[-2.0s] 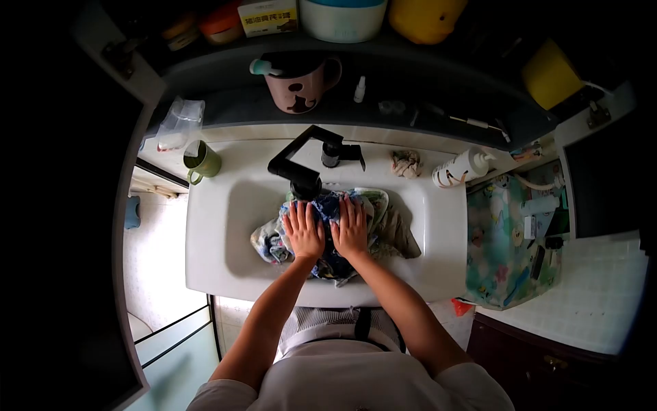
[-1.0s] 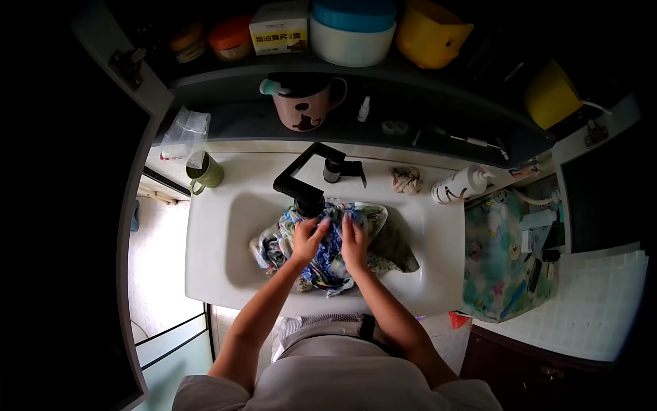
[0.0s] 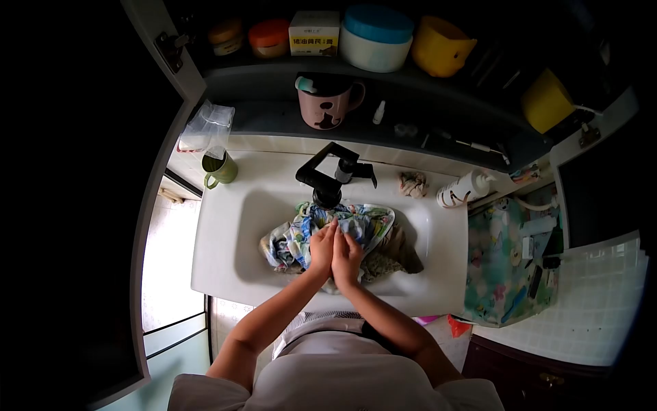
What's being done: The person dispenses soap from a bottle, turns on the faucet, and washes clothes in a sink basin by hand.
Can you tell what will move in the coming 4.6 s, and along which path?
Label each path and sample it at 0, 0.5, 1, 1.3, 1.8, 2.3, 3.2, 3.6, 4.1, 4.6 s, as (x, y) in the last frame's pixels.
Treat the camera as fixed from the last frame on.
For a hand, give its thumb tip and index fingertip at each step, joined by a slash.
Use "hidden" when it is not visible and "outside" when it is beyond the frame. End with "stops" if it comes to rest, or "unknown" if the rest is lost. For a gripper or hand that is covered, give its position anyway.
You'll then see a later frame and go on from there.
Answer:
left hand: (334, 221)/(340, 235) (293, 203)/(297, 221) (340, 224)/(339, 214) (344, 225)/(340, 233) (334, 226)/(337, 226) (337, 228)/(341, 234) (344, 222)/(348, 225) (347, 227)/(346, 226) (345, 229)/(345, 227) (285, 212)/(297, 207)
right hand: (338, 231)/(335, 240) (331, 263)/(337, 245) (347, 233)/(338, 229) (354, 213)/(350, 226) (342, 231)/(339, 233) (348, 220)/(348, 229) (363, 219)/(359, 214) (358, 219)/(351, 231) (364, 208)/(357, 215) (361, 245)/(366, 243)

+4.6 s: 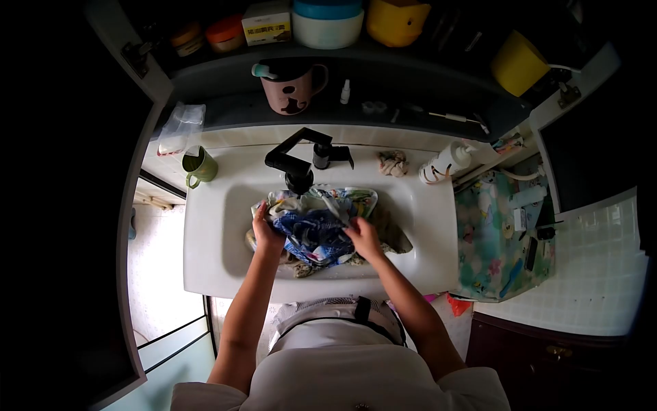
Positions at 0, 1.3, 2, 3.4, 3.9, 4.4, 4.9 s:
bundle of wet patterned clothes: (318, 229) (323, 230) (344, 235) (337, 231) (333, 231) (332, 233) (338, 238)
left hand: (264, 202)/(276, 196) (309, 220)/(282, 205) (358, 213)/(361, 226) (321, 213)/(318, 224) (322, 216)/(334, 224) (310, 235)/(303, 227) (308, 234)/(310, 220)
right hand: (344, 228)/(349, 225) (347, 222)/(350, 230) (449, 213)/(449, 214) (340, 223)/(347, 210) (330, 208)/(324, 218) (340, 213)/(343, 226) (407, 195)/(400, 198)

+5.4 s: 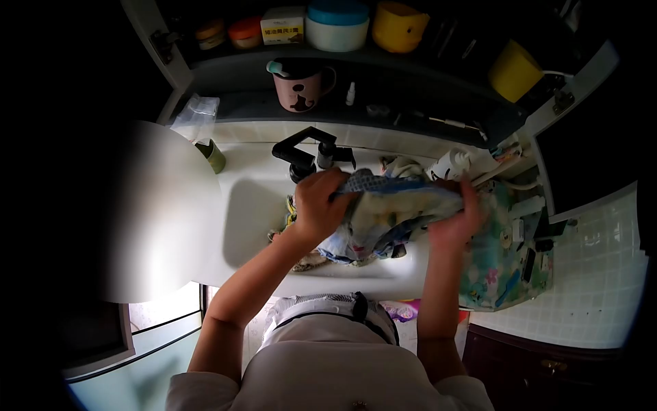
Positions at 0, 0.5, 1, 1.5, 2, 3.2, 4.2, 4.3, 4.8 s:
bundle of wet patterned clothes: (364, 216) (346, 226) (346, 228) (347, 227) (347, 226) (342, 223) (335, 223) stops
left hand: (349, 191)/(346, 180) (349, 202)/(357, 209) (342, 206)/(340, 213) (358, 236)/(350, 213) (348, 219)/(344, 228) (332, 237)/(328, 212) (317, 261)/(303, 227) stops
right hand: (465, 176)/(457, 171) (355, 208)/(348, 216) (366, 213)/(374, 211) (373, 239)/(374, 228) (353, 218)/(364, 215) (341, 234)/(357, 201) (363, 253)/(379, 212) stops

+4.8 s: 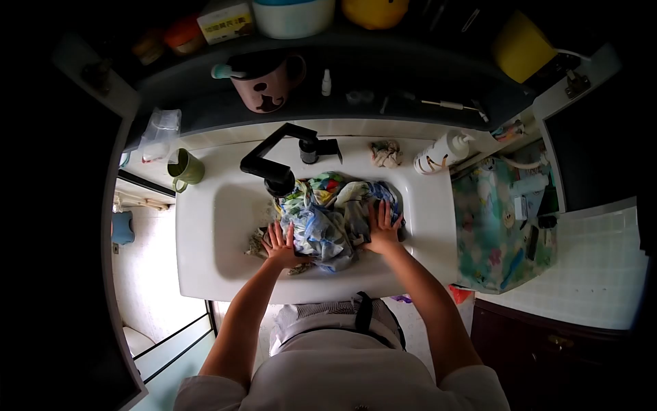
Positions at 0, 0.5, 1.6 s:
bundle of wet patterned clothes: (328, 220) (328, 223) (326, 234)
left hand: (311, 263)/(290, 223) (329, 202)/(319, 180) (305, 268)/(307, 262)
right hand: (361, 247)/(373, 205) (355, 213)/(366, 199) (354, 218)/(357, 214)

